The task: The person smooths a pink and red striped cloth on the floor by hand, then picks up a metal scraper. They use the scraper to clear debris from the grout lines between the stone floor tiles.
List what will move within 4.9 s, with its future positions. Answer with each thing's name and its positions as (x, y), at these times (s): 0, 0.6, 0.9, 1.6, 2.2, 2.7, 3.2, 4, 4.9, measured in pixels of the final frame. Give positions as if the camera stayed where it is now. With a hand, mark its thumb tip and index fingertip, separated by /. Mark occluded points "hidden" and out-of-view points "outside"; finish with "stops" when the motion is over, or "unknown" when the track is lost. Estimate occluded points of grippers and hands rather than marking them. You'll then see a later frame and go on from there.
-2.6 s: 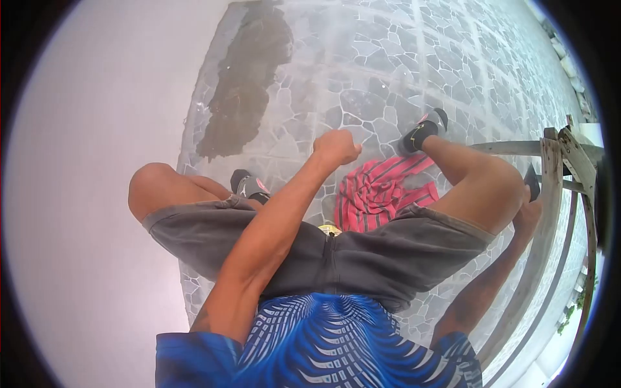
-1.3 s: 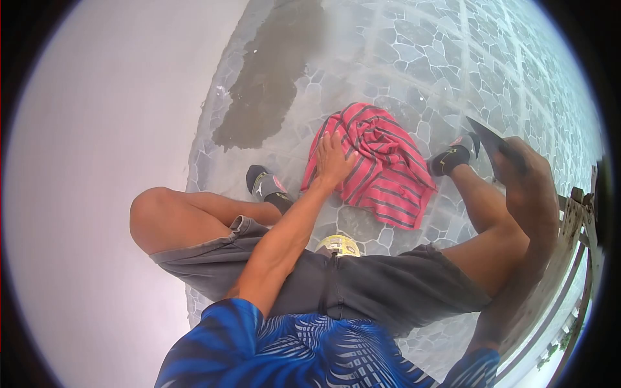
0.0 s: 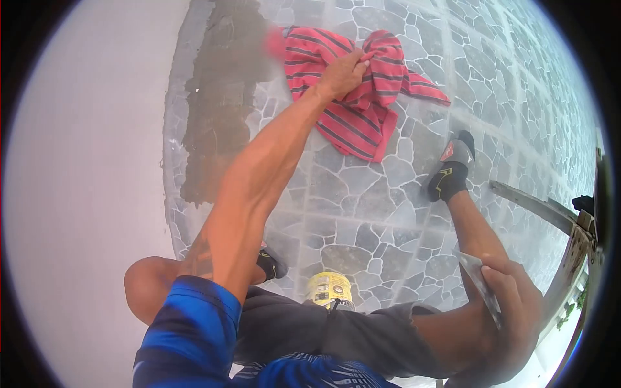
pink striped cloth: (351, 89) (333, 243) (335, 242) (339, 109) (330, 232) (347, 100) (334, 239) (351, 128) (339, 283)
dark rectangular metal scraper: (481, 285) (478, 302) (471, 311) (481, 291) (475, 305) (491, 289) (482, 297) (491, 292) (477, 314)
left hand: (365, 69)/(363, 66) (330, 251)/(326, 229) (331, 235)/(314, 216) (349, 109)/(333, 80) (328, 248)/(329, 219) (347, 114)/(331, 82) (326, 248)/(328, 220) (351, 147)/(330, 110) (319, 211)/(310, 176)
right hand: (486, 295)/(492, 270) (482, 305)/(488, 296) (479, 313)/(487, 300) (488, 307)/(494, 281) (484, 317)/(493, 289) (488, 297)/(503, 270) (472, 312)/(489, 284) (490, 312)/(504, 284) (477, 327)/(482, 300)

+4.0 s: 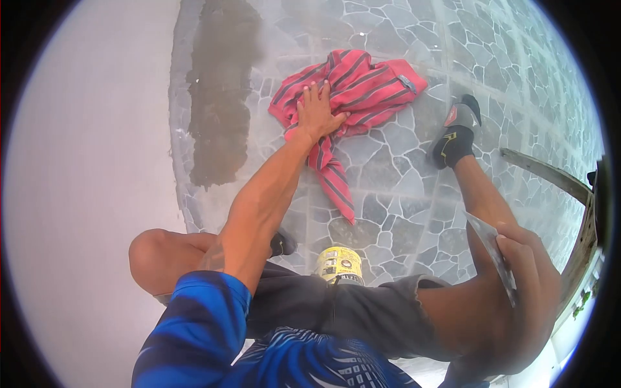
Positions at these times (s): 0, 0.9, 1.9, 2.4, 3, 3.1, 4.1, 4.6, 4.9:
pink striped cloth: (343, 97) (339, 245) stops
dark rectangular metal scraper: (491, 252) (472, 276) (428, 193) (460, 188) (482, 189) (478, 174) (478, 188) (477, 195) (493, 161)
left hand: (348, 117)/(323, 82) (304, 173)/(295, 141) (286, 190)/(281, 151) (293, 132)/(295, 105) (286, 61)/(308, 49) (295, 67)/(308, 53) (293, 87)/(286, 69) (290, 94)/(282, 72) (312, 111)/(323, 82)
right hand: (494, 279)/(506, 240) (471, 294)/(477, 258) (409, 205)/(402, 129) (452, 197)/(435, 135) (488, 202)/(451, 124) (479, 187)/(451, 113) (483, 199)/(457, 136) (482, 217)/(455, 131) (516, 162)/(476, 100)

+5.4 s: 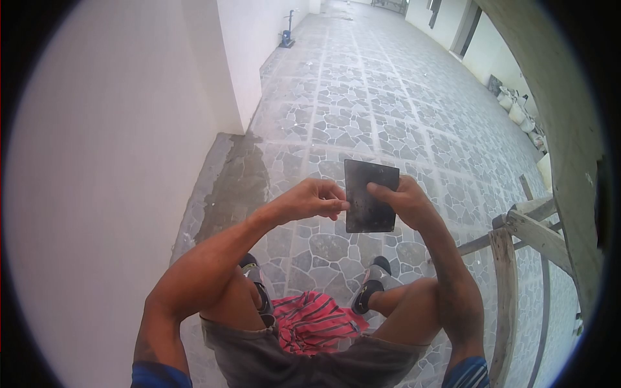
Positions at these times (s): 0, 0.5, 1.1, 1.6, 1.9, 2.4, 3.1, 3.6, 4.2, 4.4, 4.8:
dark rectangular metal scraper: (371, 197) (372, 196) (379, 187) (377, 189) (379, 186) (377, 189) (381, 185) stops
left hand: (347, 205)/(341, 210) (347, 209)/(341, 214) (344, 204)/(340, 207) (351, 214)/(345, 216) (350, 207)/(346, 212) (347, 192)/(349, 181) (353, 213)/(352, 198) (350, 225)/(350, 211) (341, 236)/(341, 227) stops
right hand: (370, 186)/(365, 184) (370, 185)/(366, 185) (383, 172)/(376, 176) (381, 174)/(373, 177) (385, 170)/(376, 174) (381, 174)/(374, 177) (383, 171)/(378, 177) stops

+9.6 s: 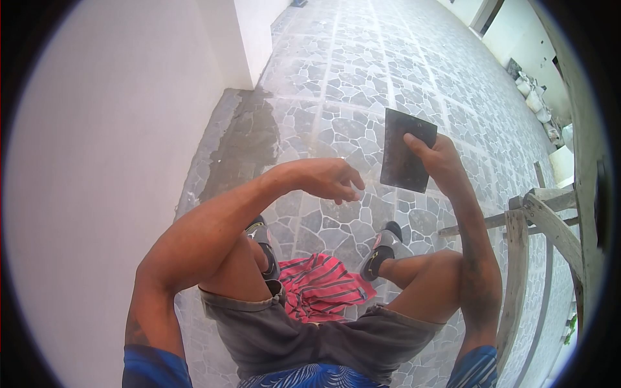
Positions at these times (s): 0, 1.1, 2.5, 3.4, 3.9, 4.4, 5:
left hand: (359, 197)/(358, 189) (357, 198)/(356, 188) (335, 204)/(336, 193) stops

